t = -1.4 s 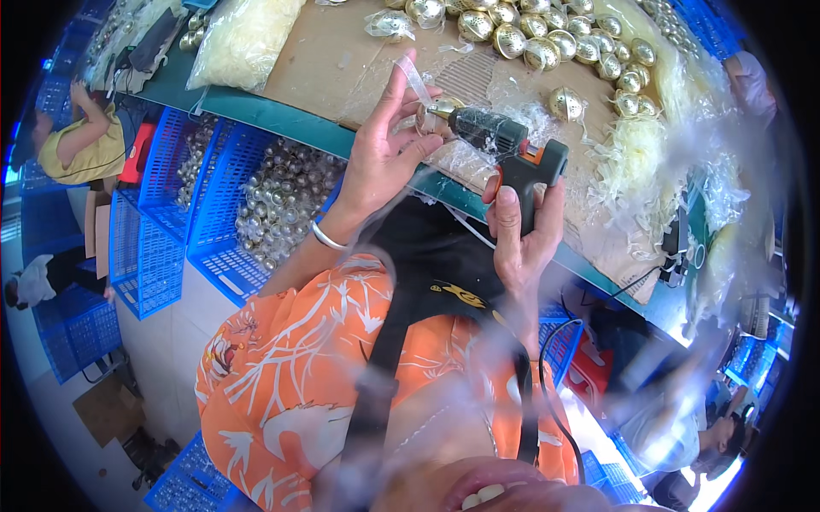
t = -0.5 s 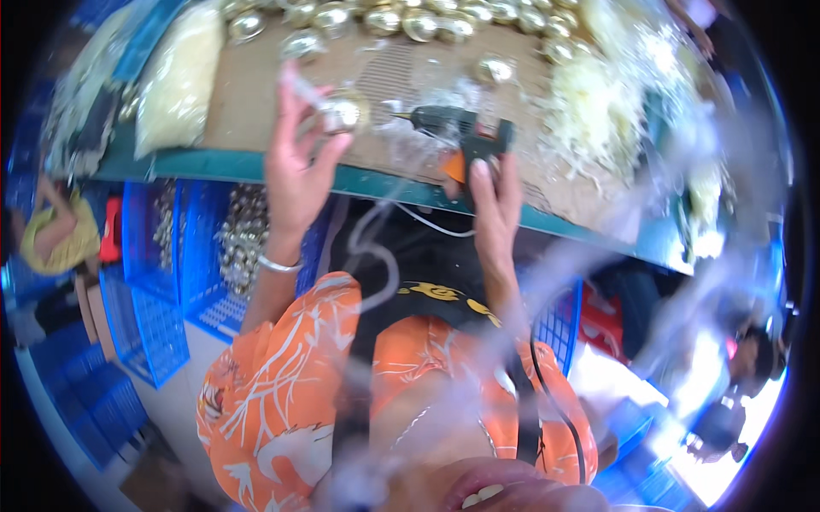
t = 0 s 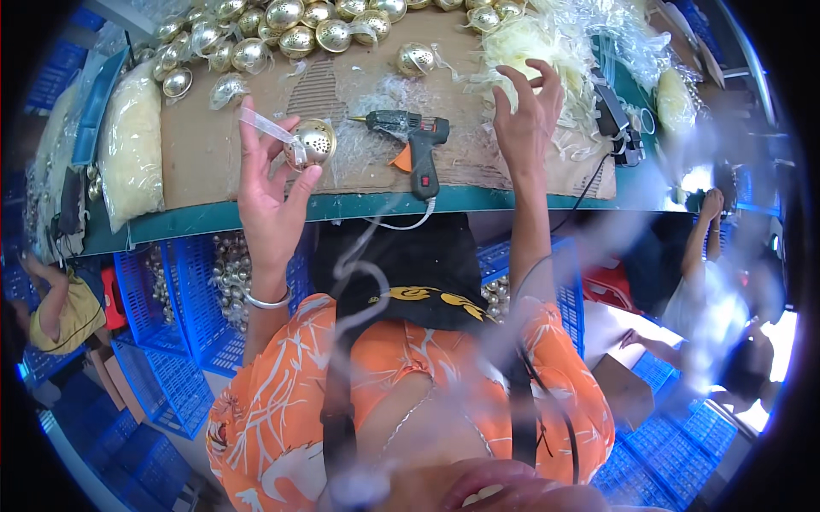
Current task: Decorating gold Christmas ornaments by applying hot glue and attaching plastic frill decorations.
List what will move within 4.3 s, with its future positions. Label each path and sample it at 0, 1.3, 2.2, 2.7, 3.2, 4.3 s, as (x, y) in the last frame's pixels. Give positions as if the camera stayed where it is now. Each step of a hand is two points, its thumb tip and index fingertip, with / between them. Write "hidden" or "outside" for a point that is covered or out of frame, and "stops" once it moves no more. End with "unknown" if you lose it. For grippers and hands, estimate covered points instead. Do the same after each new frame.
gold ball ornament with ribbon loop: (310, 142) (342, 172) (350, 168) (290, 189) hidden hidden
gold ball ornament with ribbon loop: (229, 90) (229, 90) (229, 90) (229, 90) (229, 90) (338, 161)
sheer cream ribbon bow: hidden (348, 176) (354, 154) (269, 191) hidden hidden
left hand: (318, 164)/(247, 103) (356, 193)/(301, 110) (359, 190)/(318, 114) (306, 210)/(229, 158) (202, 282)/(182, 288) (337, 206)/(313, 159)
right hand: (500, 91)/(501, 74) (366, 189)/(363, 174) (371, 194)/(365, 165) (409, 172)/(414, 158) (425, 161)/(415, 185) (321, 199)/(320, 141)

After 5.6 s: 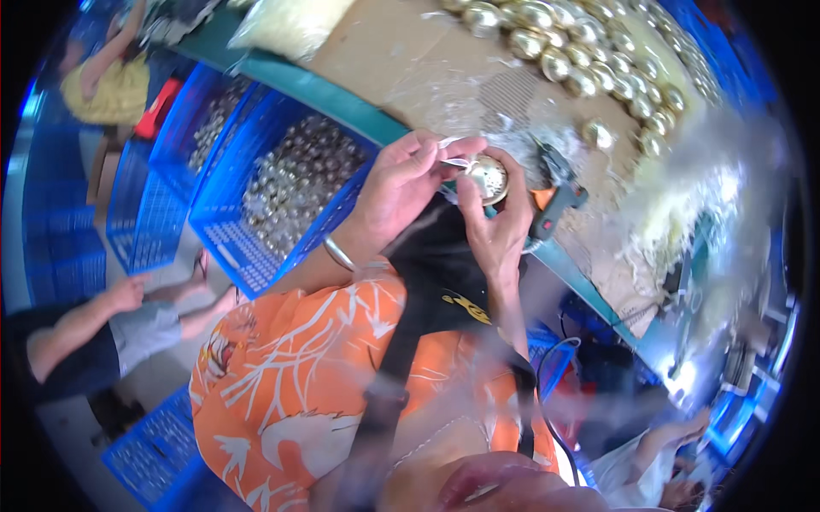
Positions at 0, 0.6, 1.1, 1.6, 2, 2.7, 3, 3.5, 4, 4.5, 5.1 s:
dark hot glue gun with orange trigger: (559, 187) (559, 187) (559, 187) (559, 187) (559, 187) (579, 185) (581, 187) (570, 191) (571, 192) (584, 197) (582, 186)
gold ball ornament with ribbon loop: (483, 179) (433, 167) (497, 177) (435, 111) (461, 146) (489, 133) (496, 137) (485, 143) (490, 146) (494, 146) (476, 138)
left hand: (426, 145)/(439, 160) (385, 152)/(393, 105) (496, 164)/(504, 108) (477, 124)/(480, 66) (481, 155)/(456, 82) (504, 128)/(482, 61) (511, 147)/(487, 62) (503, 169)/(493, 70) (507, 177)/(498, 73) (502, 174)/(506, 82) (499, 162)/(481, 67)
right hand: (463, 180)/(490, 151) (414, 168)/(441, 124) (483, 181)/(533, 141) (496, 349)/(493, 344) (528, 238)/(537, 237) (563, 198)/(574, 196) (574, 211)/(583, 188) (560, 217)/(566, 197) (560, 221)/(570, 196) (583, 215)/(577, 199) (630, 188)/(635, 183)

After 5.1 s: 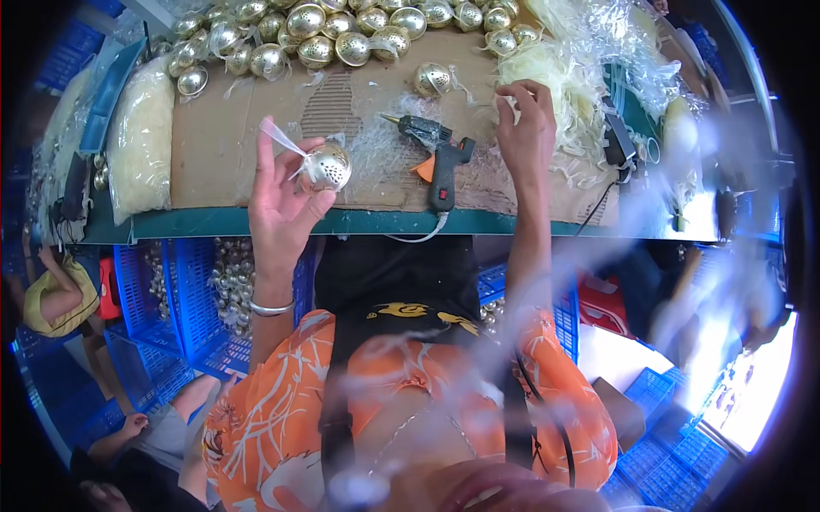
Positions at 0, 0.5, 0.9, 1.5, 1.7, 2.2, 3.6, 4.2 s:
gold ball ornament with ribbon loop: (325, 168) (202, 201) (386, 146) (411, 205) (409, 204) (393, 187) (364, 218) (325, 224)
sheer cream ribbon bow: hidden (506, 82) (471, 111) (396, 180) (396, 182) (384, 164) (346, 211) (299, 213)
left hand: (334, 192)/(268, 121) (215, 209)/(157, 196) (395, 172)/(324, 92) (405, 224)/(378, 124) (405, 226)/(377, 122) (404, 210)/(359, 111) (368, 245)/(300, 156) (311, 236)/(281, 186)
right hand: (501, 99)/(503, 90) (504, 92)/(505, 87) (468, 120)/(470, 112) (406, 173)/(397, 162) (418, 180)/(403, 170) (425, 178)/(406, 166) (407, 224)/(402, 189) (471, 253)/(462, 268)

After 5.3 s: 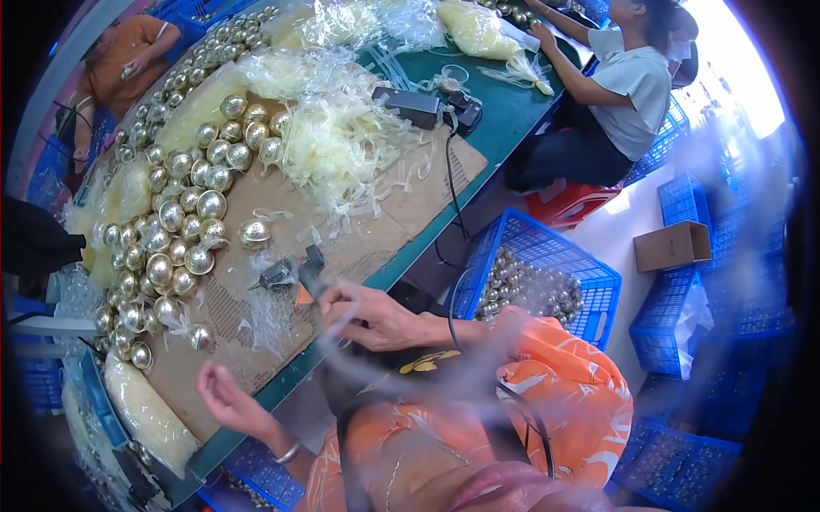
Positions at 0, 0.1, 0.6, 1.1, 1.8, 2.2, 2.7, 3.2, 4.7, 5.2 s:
left hand: (221, 369)/(210, 365) (266, 358)/(254, 350) (314, 350)/(304, 350) (310, 351)/(310, 356) (333, 350)/(338, 357) (360, 385)/(363, 402) (357, 374)/(362, 391) (360, 367)/(366, 371) (370, 367)/(373, 369) (372, 375)/(379, 376)
right hand: (330, 334)/(335, 332) (312, 349)/(313, 344) (322, 354)/(318, 348) (327, 358)/(326, 350) (386, 334)/(382, 342) (518, 157)/(527, 174) (466, 87)/(467, 82) (463, 86)/(465, 86) (377, 318)/(369, 309) (419, 330)/(417, 328)

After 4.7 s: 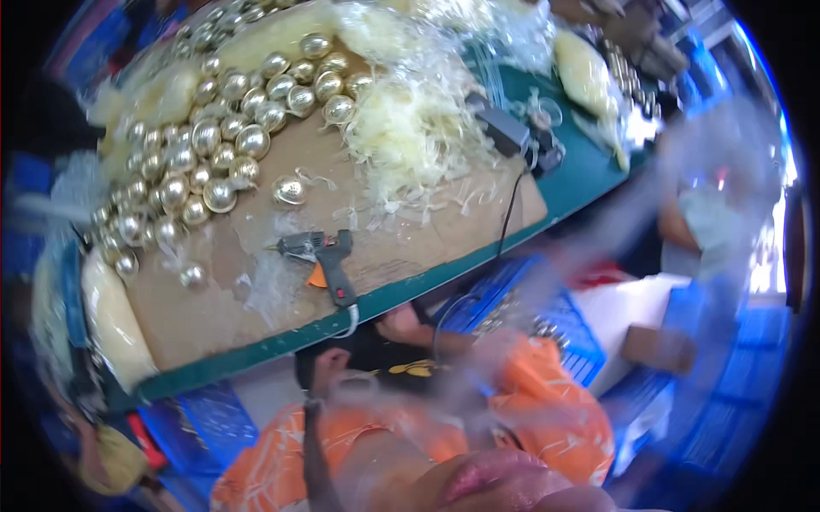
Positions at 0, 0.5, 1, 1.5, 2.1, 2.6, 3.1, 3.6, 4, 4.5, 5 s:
gold ball ornament with ribbon loop: (290, 191) (290, 191) (290, 191) (290, 191) (284, 172) (283, 266) (290, 314) (282, 318) (283, 305) (280, 295) (289, 281)
left hand: (345, 353)/(346, 356) (347, 367)/(352, 370) (221, 361)/(237, 361) (223, 280)/(228, 272) (244, 278)/(263, 273) (290, 307)/(275, 291) (245, 347)/(261, 334) (236, 348)/(250, 323) (241, 341)/(228, 304) (261, 345)/(224, 299) (268, 333)/(228, 285)
right hand: (372, 313)/(367, 301) (410, 346)/(410, 344) (413, 232)/(414, 235) (355, 201)/(343, 190) (286, 175)/(276, 150) (269, 290)/(265, 246) (287, 328)/(273, 287) (271, 344)/(269, 288) (269, 329)/(275, 268) (272, 311)/(273, 261) (282, 292)/(281, 252)

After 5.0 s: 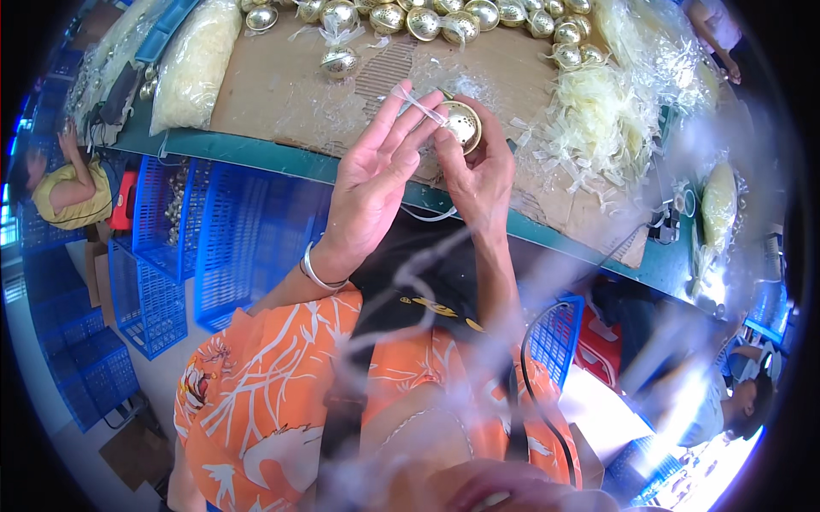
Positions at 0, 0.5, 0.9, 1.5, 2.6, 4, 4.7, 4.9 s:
dark hot glue gun with orange trigger: (486, 137) (486, 137) (474, 137) (489, 115) (499, 113) (409, 112) stops
gold ball ornament with ribbon loop: (456, 128) (436, 148) (405, 140) (384, 126) (383, 141) (437, 183) (405, 205) (394, 212)
translucent glue stick: hidden hidden hidden hidden hidden hidden (484, 321) (431, 297)
left hand: (417, 146)/(404, 81) (414, 145)/(392, 81) (404, 141)/(362, 74) (391, 136)/(332, 66) (387, 163)/(341, 81) (430, 198)/(430, 100) (394, 216)/(397, 117) (384, 225)/(383, 125)
right hand: (439, 131)/(459, 103) (424, 150)/(446, 120) (460, 166)/(488, 167) (469, 141)/(492, 116) (496, 139)/(508, 112) (696, 168)/(700, 174) (464, 304)/(464, 301) (418, 257)/(416, 253)

